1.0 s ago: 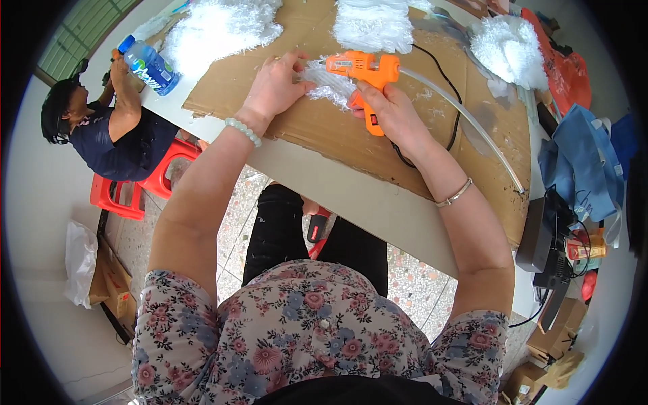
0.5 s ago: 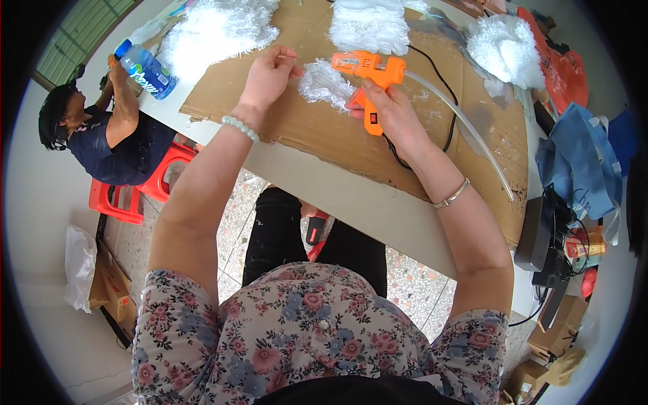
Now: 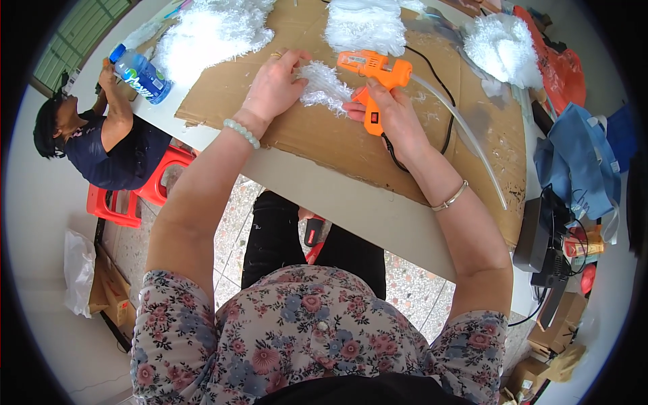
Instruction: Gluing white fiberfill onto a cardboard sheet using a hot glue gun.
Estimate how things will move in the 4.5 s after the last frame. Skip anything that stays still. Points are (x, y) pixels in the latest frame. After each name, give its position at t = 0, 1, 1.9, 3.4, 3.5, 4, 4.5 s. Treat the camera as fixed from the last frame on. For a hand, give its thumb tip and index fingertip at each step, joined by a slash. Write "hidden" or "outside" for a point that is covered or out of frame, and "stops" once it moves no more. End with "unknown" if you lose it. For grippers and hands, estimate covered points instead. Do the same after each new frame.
orange hot glue gun: (381, 75) (413, 54) (350, 43) (349, 14) (360, 21) (386, 58) (364, 53)
white fluffy fiberfill piece: (323, 86) (335, 93) (335, 95) (323, 91) stops
left hand: (300, 74)/(309, 62) (313, 79)/(314, 79) (322, 84)/(320, 85) (273, 64)/(276, 59) (279, 74)/(284, 62) (291, 64)/(284, 61) (313, 81)/(302, 70)
right hand: (372, 79)/(361, 84) (404, 58)/(388, 62) (345, 45)/(338, 51) (343, 20)/(332, 27) (355, 25)/(343, 32) (378, 61)/(370, 66) (357, 62)/(348, 65)

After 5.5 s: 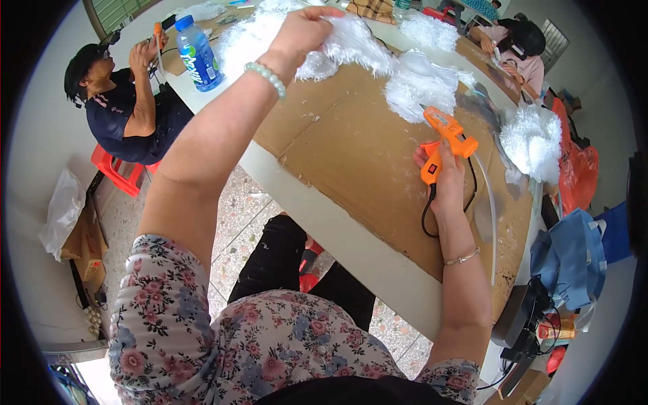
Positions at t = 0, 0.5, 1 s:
white fluffy fiberfill piece: (354, 43) (287, 5) (291, 3)
left hand: (324, 28)/(337, 22) (267, 0)/(264, 1) (271, 23)/(268, 18)

